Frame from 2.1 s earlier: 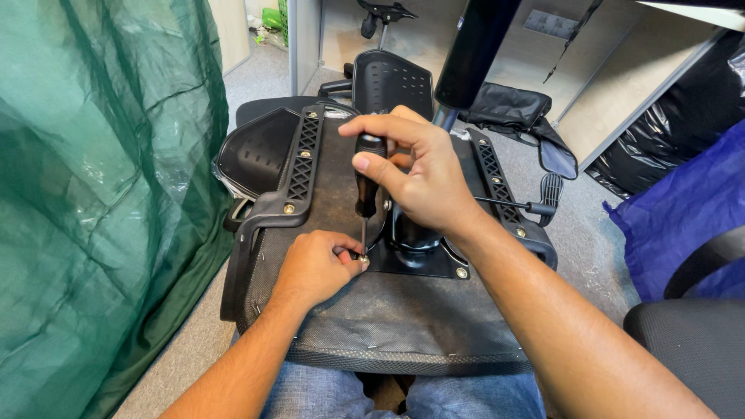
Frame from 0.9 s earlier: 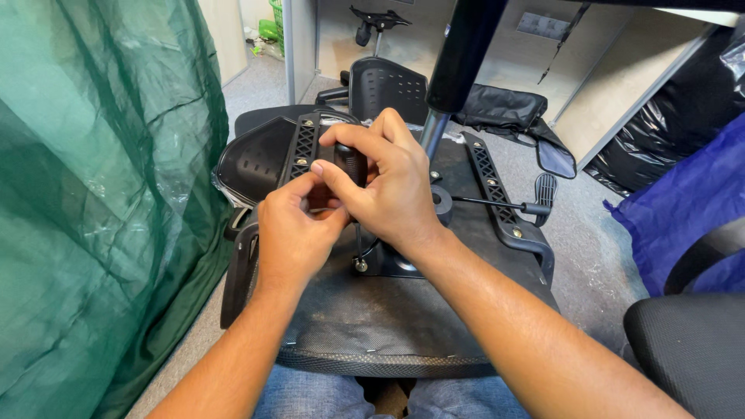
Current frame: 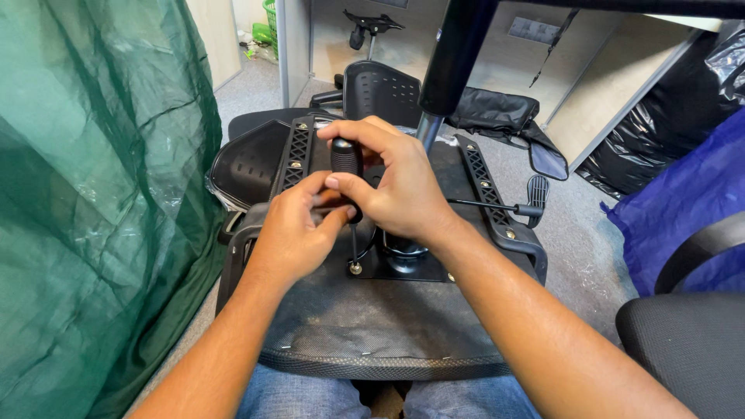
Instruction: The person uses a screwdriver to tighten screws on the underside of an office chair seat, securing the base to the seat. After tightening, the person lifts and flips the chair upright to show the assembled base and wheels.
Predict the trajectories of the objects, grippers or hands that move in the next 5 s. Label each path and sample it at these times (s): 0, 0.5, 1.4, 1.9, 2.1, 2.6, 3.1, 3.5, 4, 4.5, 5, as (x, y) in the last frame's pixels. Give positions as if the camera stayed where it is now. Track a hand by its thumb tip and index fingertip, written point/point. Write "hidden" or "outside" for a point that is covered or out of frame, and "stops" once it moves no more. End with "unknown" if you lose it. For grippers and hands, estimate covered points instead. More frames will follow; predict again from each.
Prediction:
black-handled screwdriver: (349, 190) (343, 193) (359, 192) (336, 193) (339, 196) (329, 201) (328, 198) (334, 203) (341, 199) stops
left hand: (347, 209)/(349, 186) (343, 199)/(327, 183) (368, 213)/(354, 195) (339, 212)/(345, 191) (335, 215)/(339, 202) (343, 221)/(334, 205) (331, 209)/(319, 199) (334, 220)/(338, 195) (346, 205)/(329, 192) (348, 213)/(347, 188) (350, 205)/(344, 178)
right hand: (334, 179)/(323, 134) (306, 181)/(316, 144) (333, 169)/(343, 132) (326, 173)/(299, 131) (312, 179)/(304, 142) (316, 176)/(287, 146) (301, 191)/(300, 140) (319, 195)/(293, 148) (319, 182)/(315, 136) (338, 176)/(326, 140) (332, 173)/(322, 138)

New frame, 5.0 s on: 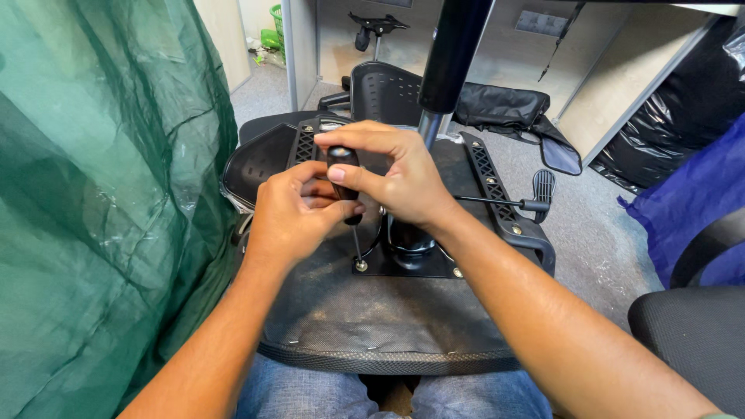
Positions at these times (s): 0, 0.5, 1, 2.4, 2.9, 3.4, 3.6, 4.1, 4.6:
black-handled screwdriver: (348, 196) (348, 193) (350, 197) (357, 186) (367, 185) (359, 185) (363, 183) stops
left hand: (353, 204)/(346, 177) (355, 198)/(344, 181) (358, 201)/(361, 184) (364, 197)/(371, 180) (367, 183)/(362, 172) (381, 204)/(381, 189) (371, 187)/(368, 168) (392, 190)/(387, 170) (377, 186)/(352, 152)
right hand: (333, 172)/(322, 138) (319, 178)/(320, 142) (335, 178)/(325, 137) (351, 163)/(337, 123) (346, 159)/(356, 117) (348, 161)/(341, 122) (343, 157)/(363, 118) (355, 163)/(350, 117) (346, 166)/(347, 131)

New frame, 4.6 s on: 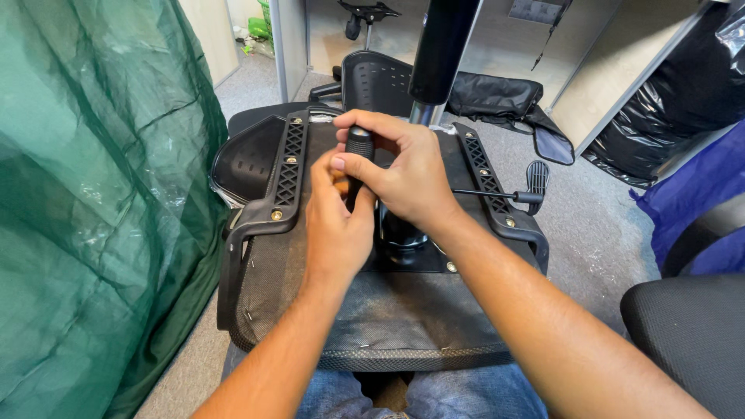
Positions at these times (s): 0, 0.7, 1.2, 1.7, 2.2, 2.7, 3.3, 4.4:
left hand: (369, 182)/(343, 147) (390, 189)/(385, 185) (386, 184)/(378, 152) (394, 199)/(388, 170) (379, 182)/(363, 143) (368, 191)/(365, 178) (379, 172)/(370, 163) (391, 181)/(383, 182)
right hand: (335, 162)/(336, 125) (352, 158)/(332, 129) (355, 150)/(363, 120) (355, 166)/(333, 133) (349, 153)/(359, 120) (339, 173)/(323, 130) (349, 163)/(329, 122) (349, 173)/(339, 133)

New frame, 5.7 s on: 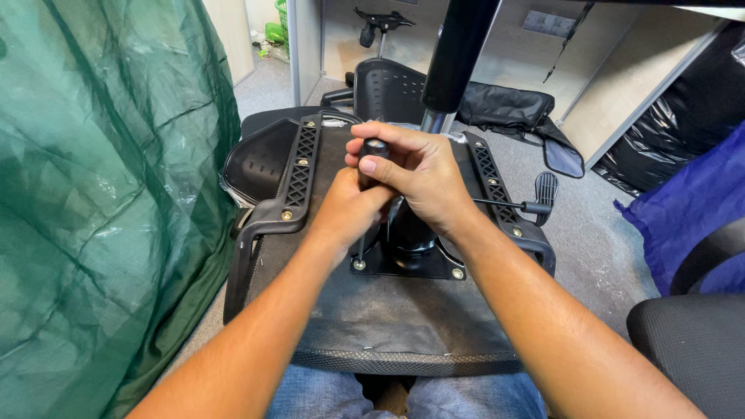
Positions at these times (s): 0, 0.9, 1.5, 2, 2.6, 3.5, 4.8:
black-handled screwdriver: (369, 186) (371, 186) (378, 190) (368, 190) (355, 194) (358, 195) (360, 191)
left hand: (398, 182)/(397, 181) (401, 192)/(398, 188) (400, 193)/(394, 173) (399, 185)/(391, 181) (380, 208)/(377, 195) (380, 212)/(381, 196) (385, 187)/(373, 182)
right hand: (365, 164)/(357, 132) (370, 161)/(359, 142) (365, 160)/(367, 140) (358, 163)/(352, 140) (350, 173)/(338, 150) (349, 174)/(338, 151) (351, 163)/(347, 139)

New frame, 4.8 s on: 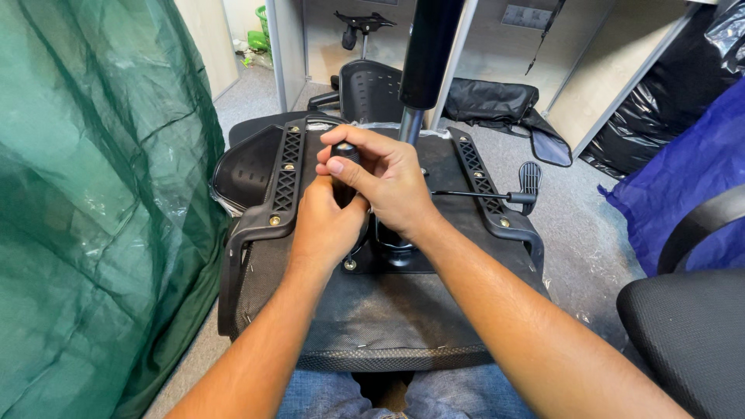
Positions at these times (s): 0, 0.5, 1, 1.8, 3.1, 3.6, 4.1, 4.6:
black-handled screwdriver: (343, 192) (340, 195) (341, 196) (351, 192) (344, 197) (358, 186) stops
left hand: (368, 187)/(357, 183) (366, 185)/(366, 184) (358, 204)/(360, 183) (374, 187)/(370, 191) (367, 196)/(361, 213) (373, 202)/(371, 192) (373, 171)/(360, 156) (378, 184)/(379, 196)
right hand: (330, 165)/(325, 142) (322, 172)/(316, 141) (324, 177)/(319, 148) (345, 175)/(326, 146) (328, 182)/(318, 157) (348, 165)/(341, 141) (357, 158)/(345, 133) (355, 171)/(336, 139)

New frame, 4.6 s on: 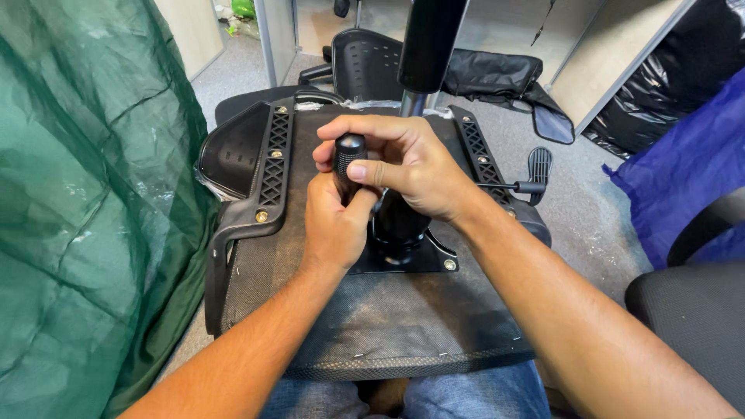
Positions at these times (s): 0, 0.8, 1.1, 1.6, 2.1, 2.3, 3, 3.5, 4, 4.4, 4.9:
black-handled screwdriver: (348, 184) (355, 190) (356, 192) (347, 184) (372, 182) (372, 188) (347, 187) (344, 183) (345, 183) (343, 180) (344, 188)
left hand: (374, 183)/(375, 196) (379, 193)/(377, 195) (378, 184)/(374, 164) (372, 194)/(366, 196) (379, 207)/(379, 208) (393, 198)/(389, 201) (369, 186)/(359, 198) (364, 205)/(361, 206) (357, 189)/(350, 187) (362, 178)/(365, 175) (359, 205)/(359, 206)
right hand: (347, 173)/(325, 135) (343, 182)/(342, 136) (349, 183)/(340, 129) (354, 179)/(331, 129) (369, 181)/(372, 128) (369, 176)/(375, 125) (350, 186)/(319, 128) (328, 185)/(335, 129) (327, 180)/(338, 112) (345, 169)/(322, 106) (338, 182)/(331, 130)

